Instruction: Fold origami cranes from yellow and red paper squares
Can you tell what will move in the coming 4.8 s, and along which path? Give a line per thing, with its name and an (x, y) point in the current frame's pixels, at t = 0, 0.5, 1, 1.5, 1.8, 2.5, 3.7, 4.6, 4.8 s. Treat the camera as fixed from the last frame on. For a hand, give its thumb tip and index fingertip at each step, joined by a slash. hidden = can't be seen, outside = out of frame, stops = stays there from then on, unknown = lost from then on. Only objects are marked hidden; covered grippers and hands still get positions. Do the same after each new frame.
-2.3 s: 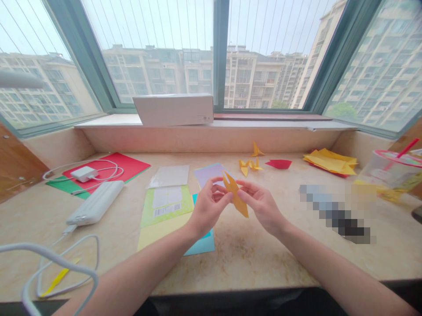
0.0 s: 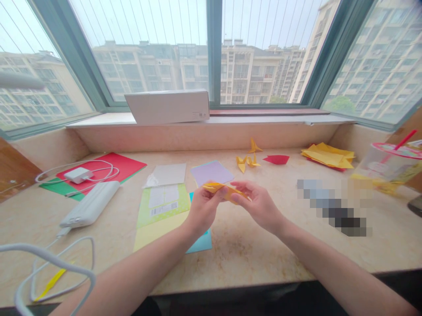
partly folded yellow paper crane: (223, 190) (236, 193) (232, 188) (234, 187) (234, 188) (230, 194) (228, 190) (230, 192) (231, 193)
left hand: (229, 188)/(228, 191) (236, 199)/(237, 200) (235, 194)/(238, 197) (235, 196)/(239, 194) (234, 196)/(240, 194) (233, 192)/(241, 194) (230, 192)/(237, 190) (235, 195)/(232, 201) (233, 196)/(232, 198)
right hand: (231, 195)/(229, 186) (246, 184)/(247, 180) (238, 192)/(244, 168) (237, 191)/(238, 182) (236, 192)/(235, 190) (241, 202)/(229, 201) (242, 198)/(231, 196) (233, 193)/(231, 193) (235, 193)/(233, 194)

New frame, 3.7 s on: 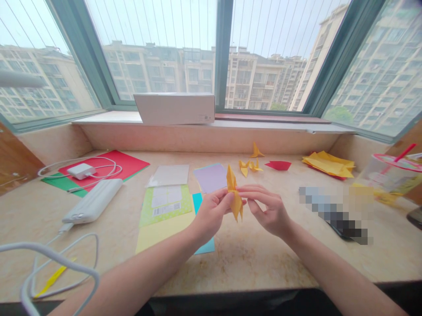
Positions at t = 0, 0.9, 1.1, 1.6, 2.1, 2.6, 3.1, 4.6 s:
partly folded yellow paper crane: (234, 193) (235, 194) (236, 196) (239, 201) (240, 197) (236, 189) (234, 190) (232, 186)
left hand: (236, 194)/(242, 194) (240, 198)/(236, 204) (238, 198)/(237, 201) (237, 201)/(239, 189) (242, 211)/(240, 200) (238, 201)/(237, 203) (238, 198)/(237, 189) (239, 196)/(234, 194)
right hand: (248, 201)/(237, 198) (238, 196)/(235, 196) (240, 196)/(238, 197) (245, 200)/(240, 196) (245, 204)/(241, 203) (240, 201)/(240, 201) (237, 200)/(237, 190) (240, 198)/(238, 191)

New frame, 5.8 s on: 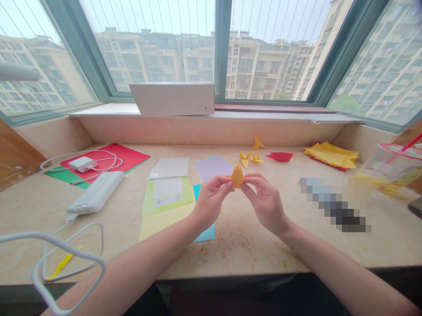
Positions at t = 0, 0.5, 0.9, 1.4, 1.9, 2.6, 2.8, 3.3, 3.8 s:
partly folded yellow paper crane: (237, 177) (237, 177) (236, 181) (237, 185) (240, 188) (234, 181) (236, 180) (237, 179) (239, 182)
left hand: (236, 184)/(237, 184) (235, 182)/(228, 173) (239, 186)/(236, 185) (239, 187)/(236, 190) (246, 193)/(243, 195) (240, 187)/(240, 191) (243, 191)/(244, 188) (243, 191)/(235, 172) (240, 188)/(236, 185)
right hand: (242, 186)/(240, 184) (243, 185)/(247, 177) (239, 186)/(236, 178) (239, 185)/(237, 182) (241, 183)/(238, 184) (238, 189)/(238, 174) (238, 186)/(238, 177) (239, 188)/(240, 183) (244, 190)/(238, 186)

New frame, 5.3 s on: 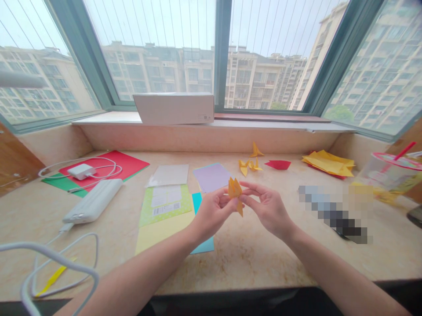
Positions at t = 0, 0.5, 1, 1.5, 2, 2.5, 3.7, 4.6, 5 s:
partly folded yellow paper crane: (235, 193) (233, 189) (235, 189) (238, 196) (236, 200) (235, 203) (240, 203) (238, 200) (237, 196)
left hand: (242, 199)/(244, 193) (239, 193)/(239, 191) (243, 200)/(242, 191) (234, 192)/(234, 184) (233, 192)/(232, 193) (232, 193)/(235, 194) (239, 204)/(238, 197) (238, 201)/(233, 202) (240, 200)/(229, 180)
right hand: (239, 197)/(238, 184) (236, 196)/(232, 182) (240, 193)/(232, 194) (247, 197)/(239, 194) (249, 204)/(237, 194) (247, 210)/(236, 199) (251, 203)/(238, 196) (246, 201)/(239, 198) (242, 195)/(243, 186)

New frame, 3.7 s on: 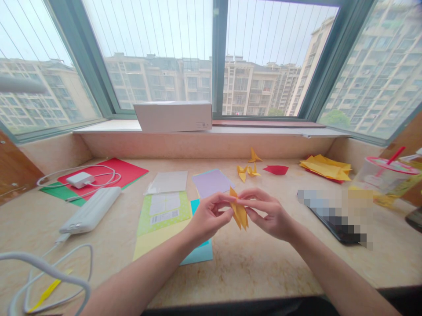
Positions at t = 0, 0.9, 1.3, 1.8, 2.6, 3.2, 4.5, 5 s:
left hand: (238, 210)/(237, 204) (236, 208)/(232, 209) (239, 206)/(227, 187) (234, 199)/(233, 201) (241, 209)/(243, 207) (242, 212)/(244, 210) (240, 208)/(240, 209) (238, 208)/(237, 216)
right hand: (249, 210)/(236, 203) (244, 207)/(237, 205) (241, 202)/(241, 193) (238, 202)/(238, 193) (238, 205)/(237, 205) (237, 207)/(236, 207) (241, 199)/(240, 204) (237, 205)/(237, 208)

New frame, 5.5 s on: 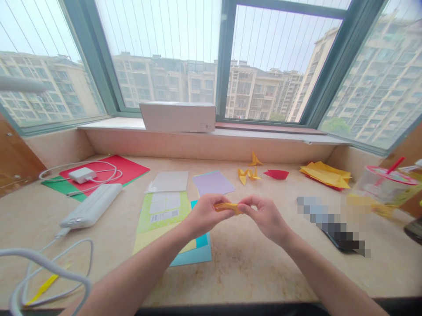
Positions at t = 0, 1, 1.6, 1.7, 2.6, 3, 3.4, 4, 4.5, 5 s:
partly folded yellow paper crane: (228, 207) (228, 198) (232, 206) (230, 205) (234, 203) (236, 203) (237, 202) (239, 206) (234, 220) (239, 217)
left hand: (238, 212)/(233, 213) (230, 197)/(229, 204) (232, 209)/(227, 210) (227, 207)/(226, 206) (233, 212)/(240, 201) (234, 213)/(241, 204) (231, 206)/(238, 205) (238, 209)/(243, 211) (241, 207)/(243, 208) (245, 209)/(248, 217)
right hand: (237, 205)/(238, 209) (242, 197)/(238, 194) (240, 203)/(245, 193) (242, 202)/(244, 197) (242, 205)/(238, 202) (243, 206)/(239, 207) (245, 211)/(237, 207) (244, 201)/(244, 188) (238, 202)/(238, 204) (245, 195)/(243, 202)

